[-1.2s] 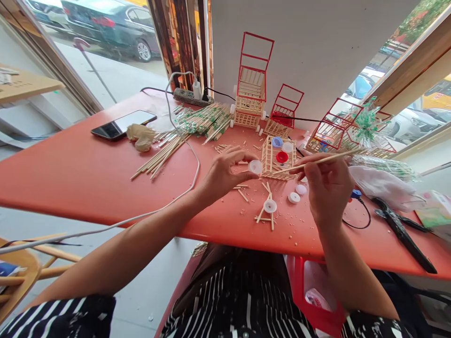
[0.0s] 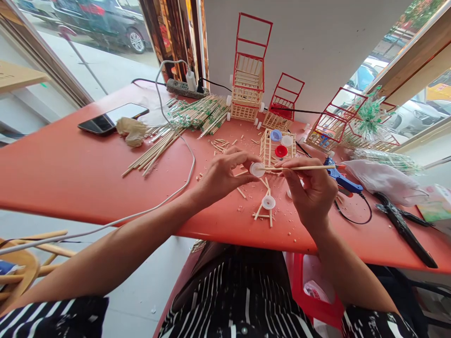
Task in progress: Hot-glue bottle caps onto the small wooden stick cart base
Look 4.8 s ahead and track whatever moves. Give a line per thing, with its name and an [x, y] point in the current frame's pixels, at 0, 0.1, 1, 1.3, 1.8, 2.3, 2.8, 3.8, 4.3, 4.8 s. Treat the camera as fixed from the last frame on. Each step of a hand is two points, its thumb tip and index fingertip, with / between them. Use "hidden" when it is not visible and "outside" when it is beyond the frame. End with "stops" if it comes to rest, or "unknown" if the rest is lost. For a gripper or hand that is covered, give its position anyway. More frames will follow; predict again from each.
translucent white bottle cap: [257, 170] [257, 170] [257, 170] [257, 172] [258, 172] [259, 172] [258, 172] [254, 164] [250, 164] [250, 161]
long thin wooden stick: [298, 168] [298, 168] [294, 168] [294, 169] [293, 168] [295, 168] [295, 168] [294, 165] [288, 173] [285, 180]
left hand: [260, 178]/[261, 163] [261, 179]/[261, 164] [262, 180]/[261, 165] [262, 180]/[261, 166] [261, 181]/[262, 167] [265, 181]/[263, 166] [265, 182]/[262, 167] [258, 172]/[257, 161] [259, 171]/[250, 162] [261, 173]/[256, 158]
right hand: [283, 170]/[282, 166] [282, 171]/[281, 166] [279, 170]/[278, 168] [279, 171]/[277, 168] [278, 171]/[277, 169] [278, 169]/[276, 168] [279, 169]/[277, 169] [282, 165]/[281, 164] [276, 171]/[276, 166] [272, 178]/[270, 176]

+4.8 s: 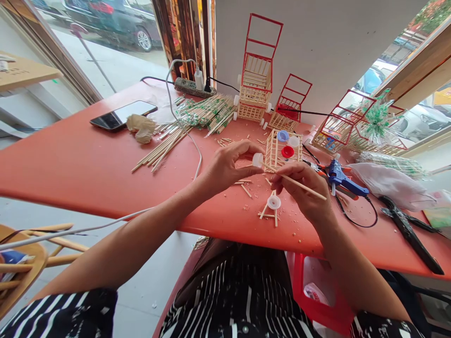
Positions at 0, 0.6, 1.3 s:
long thin wooden stick: [293, 181] [278, 187] [274, 188]
left hand: [269, 173]/[264, 158] [262, 171]/[270, 158] [269, 180]/[272, 164]
right hand: [280, 178]/[278, 176] [274, 181]/[275, 178] [267, 183]/[265, 180]

